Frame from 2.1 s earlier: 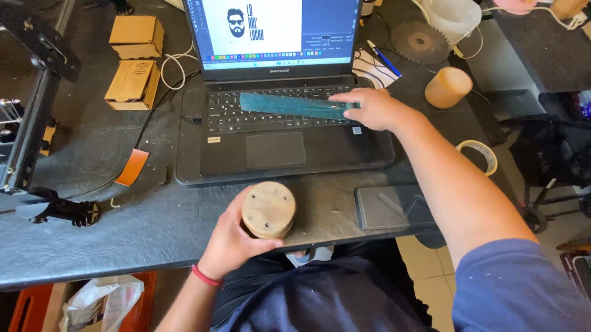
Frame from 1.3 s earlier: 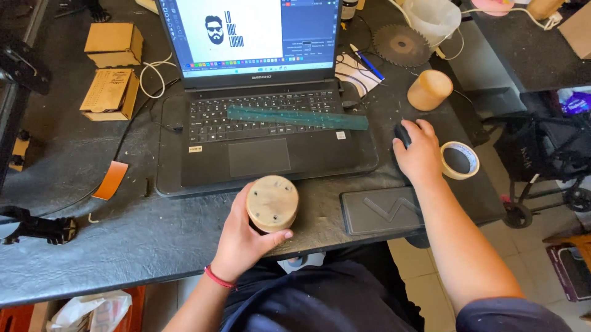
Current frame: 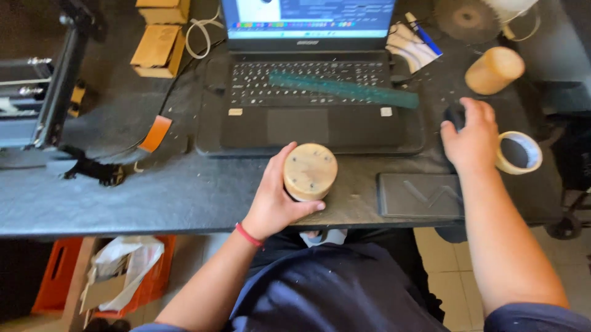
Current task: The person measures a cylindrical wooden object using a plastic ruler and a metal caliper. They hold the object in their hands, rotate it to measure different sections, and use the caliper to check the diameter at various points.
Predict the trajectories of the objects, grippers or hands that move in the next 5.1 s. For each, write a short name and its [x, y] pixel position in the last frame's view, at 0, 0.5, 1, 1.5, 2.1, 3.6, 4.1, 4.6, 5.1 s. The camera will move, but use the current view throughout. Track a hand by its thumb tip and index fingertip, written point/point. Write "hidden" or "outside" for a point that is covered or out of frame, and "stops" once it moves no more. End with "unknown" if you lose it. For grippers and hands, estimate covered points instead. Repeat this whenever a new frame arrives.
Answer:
wooden cylinder with white tape band: [309, 172] [309, 174] [229, 173] [209, 171] stops
black plastic caliper case: [425, 196] [425, 196] [425, 196] [390, 204] [360, 207] [362, 208] [356, 187] [356, 186] [351, 206]
metal caliper: hidden hidden hidden hidden hidden [361, 206] [337, 203] [320, 203] [417, 261]
black computer mouse: [455, 118] [458, 118] [464, 132] stops
left hand: [323, 208]/[294, 145] [323, 205]/[298, 150] [261, 196]/[230, 161] [249, 227]/[196, 205] [337, 237]/[342, 205] [328, 204]/[332, 169] [292, 155]/[306, 150] [293, 160]/[305, 151] [307, 202]/[312, 184]
right hand: [447, 123]/[464, 99] [448, 122]/[467, 100] [446, 184]/[446, 159] [388, 235]/[382, 193] [387, 230]/[387, 207] [386, 245]/[405, 229] [336, 216]/[337, 204] [325, 209]/[331, 195] [410, 263]/[410, 221]

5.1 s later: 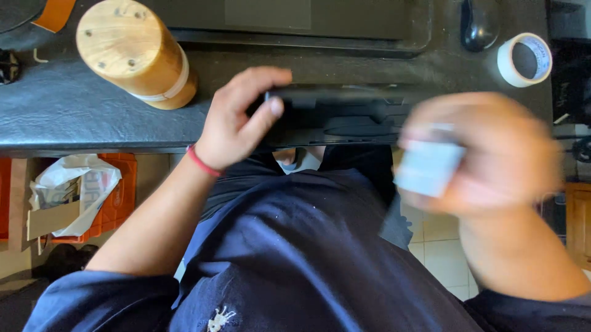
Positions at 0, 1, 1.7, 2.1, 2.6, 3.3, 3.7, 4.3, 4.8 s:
wooden cylinder with white tape band: [137, 55] [149, 60] [134, 58] [134, 58] [151, 59] [96, 112] [155, 103] [192, 100] [300, 229]
black plastic caliper case: [337, 113] [376, 115] stops
metal caliper: [430, 168] [365, 202] [319, 178] [346, 184] [369, 180] [350, 189] [359, 193] [361, 189] [398, 212]
left hand: [281, 103]/[289, 79] [171, 74]/outside [287, 183]/[275, 209] [271, 161]/[251, 171] [171, 88]/[133, 0] [104, 159]/[59, 91] [151, 155]/[124, 71] [204, 139]/[187, 62] [290, 251]/[306, 187]
right hand: [415, 172]/[417, 122] [371, 222]/[365, 197] [336, 186]/[339, 167] [365, 200]/[370, 181] [372, 208]/[382, 194] [360, 213]/[369, 196] [366, 216]/[374, 201] [367, 212]/[377, 196] [430, 218]/[431, 185]

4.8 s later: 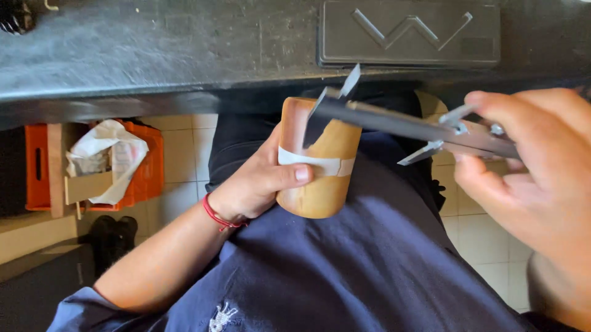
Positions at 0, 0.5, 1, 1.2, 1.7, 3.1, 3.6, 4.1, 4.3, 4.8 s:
wooden cylinder with white tape band: [318, 159] [310, 189] [291, 164] [239, 57] [234, 16] stops
metal caliper: [434, 132] [455, 181] [429, 164] [434, 134] [334, 120] [304, 55] [304, 55] [293, 56] stops
left hand: [306, 176]/[324, 119] [297, 214]/[329, 128] [289, 189]/[287, 111] [270, 112]/outside [266, 71]/outside [175, 55]/[181, 73] [183, 52]/[186, 73] [193, 50]/[195, 72] [196, 50]/[199, 71] [198, 49]/[200, 73]
right hand: [473, 144]/[476, 98] [506, 164]/[533, 143] [466, 163]/[468, 154] [471, 140]/[477, 137] [376, 126]/[376, 100] [350, 67]/[361, 58] [328, 72]/[343, 60] [315, 75]/[333, 64] [315, 74]/[328, 56] [314, 75]/[331, 63]

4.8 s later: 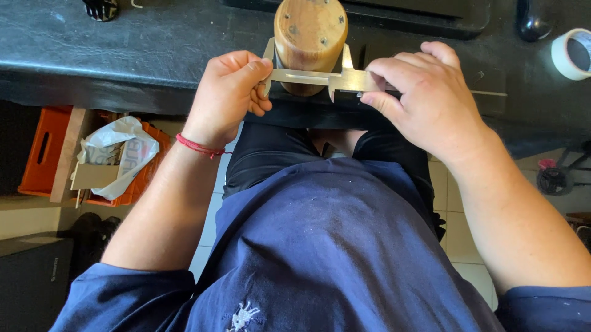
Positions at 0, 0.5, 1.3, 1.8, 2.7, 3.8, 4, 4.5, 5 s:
wooden cylinder with white tape band: [310, 44] [310, 44] [310, 44] [310, 44] [239, 163] [355, 195] [357, 193] [360, 187] [365, 185]
metal caliper: [349, 81] [349, 80] [353, 122] [396, 119] [409, 158] [404, 177] [404, 172] [408, 153] [414, 142]
left hand: [269, 62]/[267, 81] [270, 64]/[268, 82] [259, 98]/[263, 137] [294, 85]/[251, 3] [264, 157]/[272, 107] [338, 210]/[359, 159] [337, 208]/[358, 156] [331, 204]/[356, 155] [321, 201]/[357, 166]
right hand: [362, 99]/[378, 91] [364, 97]/[376, 86] [389, 141]/[399, 149] [433, 140]/[401, 158] [451, 163]/[476, 195] [446, 198]/[455, 162] [442, 193]/[451, 154] [447, 172]/[454, 138] [449, 164]/[457, 124]

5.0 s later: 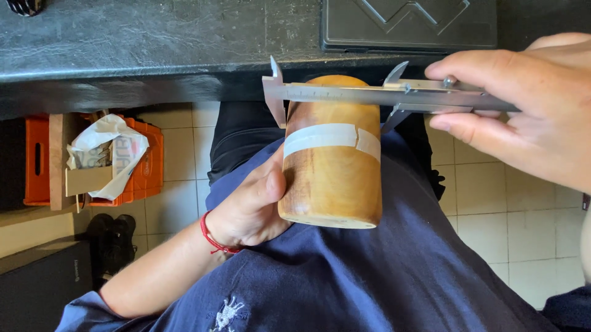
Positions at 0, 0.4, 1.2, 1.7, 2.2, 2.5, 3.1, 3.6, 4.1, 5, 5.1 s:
metal caliper: [388, 97] [378, 95] [379, 86] [383, 96] [381, 111] [380, 109] [383, 101] [376, 104] [377, 95] stops
left hand: [276, 182]/[328, 134] [279, 186]/[327, 135] [271, 168]/[334, 137] [277, 182]/[327, 132] [280, 191]/[330, 127] [278, 186]/[329, 131] stops
right hand: [430, 116]/[435, 66] [452, 84]/[445, 62] [461, 82]/[416, 54] [440, 111]/[431, 63] [457, 100]/[442, 71] [447, 107]/[443, 75] [472, 99]/[437, 67] [454, 104]/[445, 69] [454, 94]/[446, 55] [455, 94]/[443, 56] [462, 93]/[442, 57]

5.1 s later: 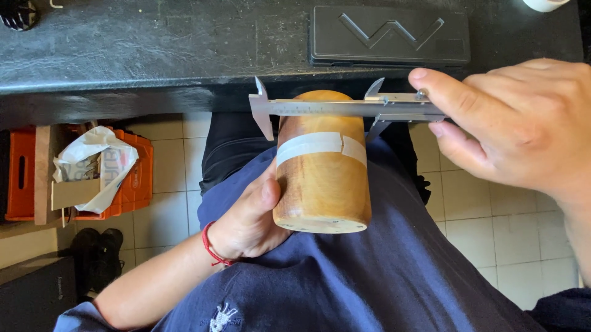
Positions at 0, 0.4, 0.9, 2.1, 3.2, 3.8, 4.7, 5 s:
wooden cylinder with white tape band: [321, 162] [322, 161] [321, 160] [317, 156] [317, 153] [312, 149] stops
metal caliper: [364, 108] [365, 108] [372, 105] [351, 99] [352, 95] [343, 86] stops
left hand: [271, 188]/[320, 143] [271, 188]/[319, 141] [271, 189]/[316, 132] [261, 171]/[322, 159] [264, 167]/[321, 151] [256, 161]/[317, 148] stops
right hand: [442, 104]/[422, 72] [435, 104]/[432, 57] [435, 106]/[434, 72] [429, 104]/[419, 72] [409, 101]/[424, 77] [401, 93]/[408, 65] [398, 91]/[394, 58] [400, 90]/[395, 59]

